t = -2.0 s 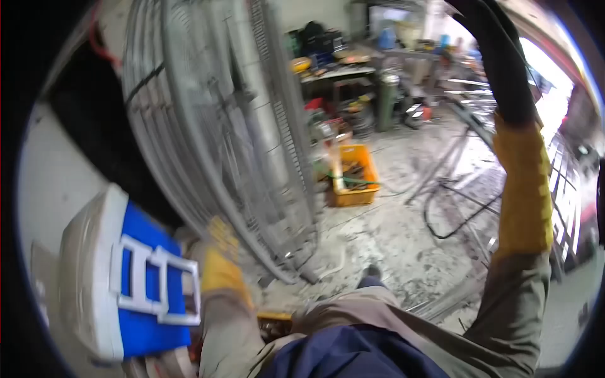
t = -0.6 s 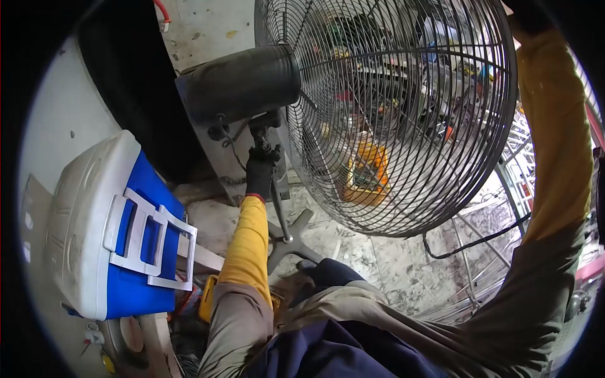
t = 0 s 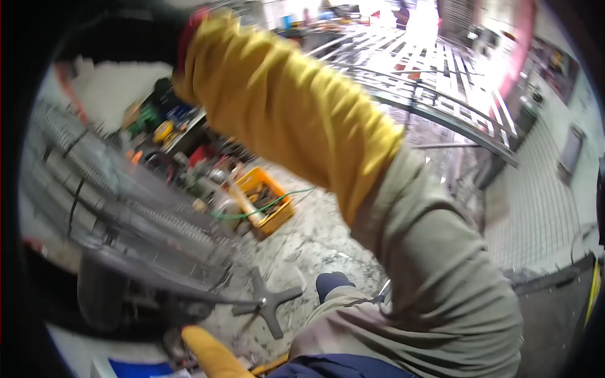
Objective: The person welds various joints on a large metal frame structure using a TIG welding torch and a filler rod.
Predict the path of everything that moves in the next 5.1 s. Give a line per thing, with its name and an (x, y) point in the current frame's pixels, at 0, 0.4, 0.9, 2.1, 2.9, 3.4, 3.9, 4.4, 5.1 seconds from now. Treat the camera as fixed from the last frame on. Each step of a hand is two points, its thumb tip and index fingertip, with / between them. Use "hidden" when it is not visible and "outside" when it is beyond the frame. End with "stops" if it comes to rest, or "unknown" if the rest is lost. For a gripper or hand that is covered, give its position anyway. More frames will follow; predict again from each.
pedestal fan: (128, 236) (381, 70) stops
thin filler rod: hidden hidden (456, 184) (502, 115) (497, 112) (493, 111) (491, 110) (489, 110) (497, 112)
left hand: (246, 219)/(246, 208) (312, 206)/(312, 200) (322, 242)/(321, 240) (423, 85)/(417, 86) (421, 85)/(417, 88) (421, 83)/(417, 87) (421, 80)/(415, 81) stops
right hand: (104, 19)/(102, 25) (367, 180)/(361, 187) (442, 169)/(435, 173) (492, 107)/(490, 110) (491, 112)/(487, 113) stops

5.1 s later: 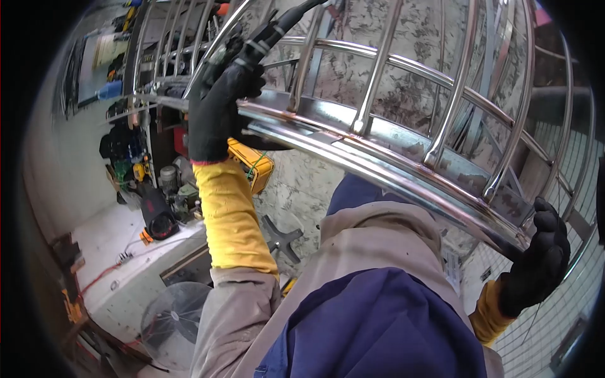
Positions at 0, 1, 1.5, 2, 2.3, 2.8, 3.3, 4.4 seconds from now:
TIG welding torch: (260, 43) (232, 221) (262, 204) (294, 213) (322, 218) (341, 208) (338, 196) (329, 195)
thin filler rod: (541, 302) hidden hidden hidden (484, 265) (474, 238) (475, 231) (407, 231)
left hand: (236, 69)/(240, 50) (244, 236)/(250, 230) (264, 221)/(265, 212) (301, 232)/(302, 228) (327, 229)/(333, 220) (347, 215)/(351, 204) (347, 205)/(351, 189) (339, 205)/(343, 188)
right hand: (556, 247)/(540, 231) (519, 182)/(521, 167) (515, 191)/(519, 176) (518, 192)/(519, 170) (450, 217)/(442, 190) (415, 208)/(419, 182) (423, 205)/(426, 173) (381, 209)/(358, 207)

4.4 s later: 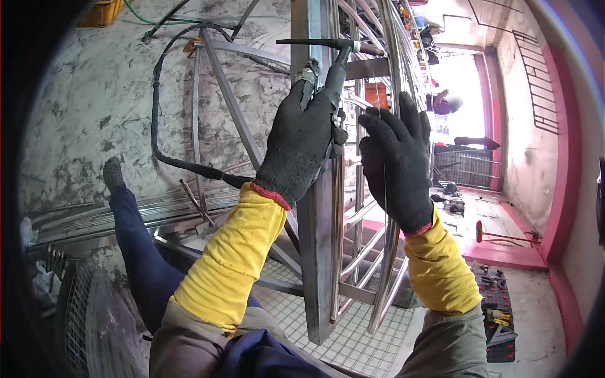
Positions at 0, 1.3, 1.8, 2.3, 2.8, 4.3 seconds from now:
right hand: (370, 141)/(364, 118) (342, 157)/(350, 148) (347, 159)/(350, 142) (346, 160)/(349, 141) (347, 160)/(347, 142) (343, 160)/(342, 136)

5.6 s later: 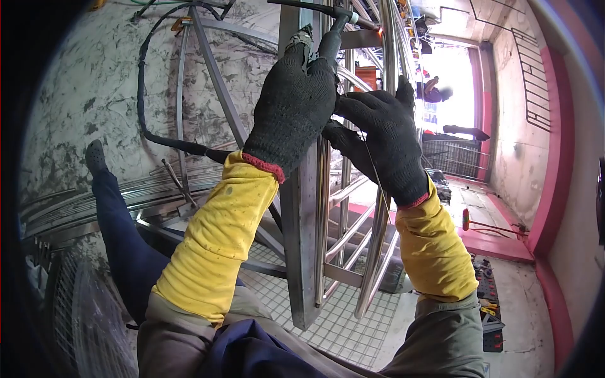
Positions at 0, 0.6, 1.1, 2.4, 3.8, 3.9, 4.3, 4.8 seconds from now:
left hand: (318, 62)/(313, 70) (322, 64)/(321, 58) (317, 66)/(313, 69) (318, 65)/(311, 69) (320, 63)/(318, 64) (318, 67)/(311, 71) (319, 65)/(316, 59) (317, 68)/(310, 74)

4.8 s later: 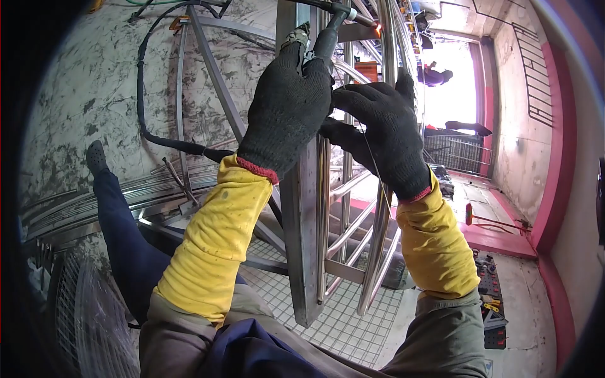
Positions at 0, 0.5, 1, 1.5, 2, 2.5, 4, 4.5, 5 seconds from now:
left hand: (315, 60)/(307, 67) (314, 62)/(308, 64) (314, 60)/(315, 54) (314, 66)/(307, 61) (313, 63)/(308, 69) (316, 61)/(316, 61) (317, 64)/(315, 62) (314, 66)/(310, 66) (316, 71)/(305, 67)

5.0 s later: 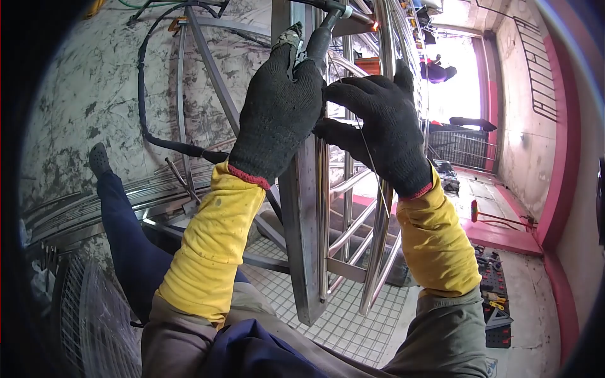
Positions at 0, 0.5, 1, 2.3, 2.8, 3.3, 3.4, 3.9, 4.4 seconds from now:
left hand: (309, 66)/(299, 63) (310, 63)/(300, 54) (311, 63)/(306, 62) (309, 66)/(309, 67) (307, 67)/(300, 71) (311, 66)/(309, 64) (305, 68)/(300, 72) (309, 65)/(309, 62) (307, 70)/(303, 77)

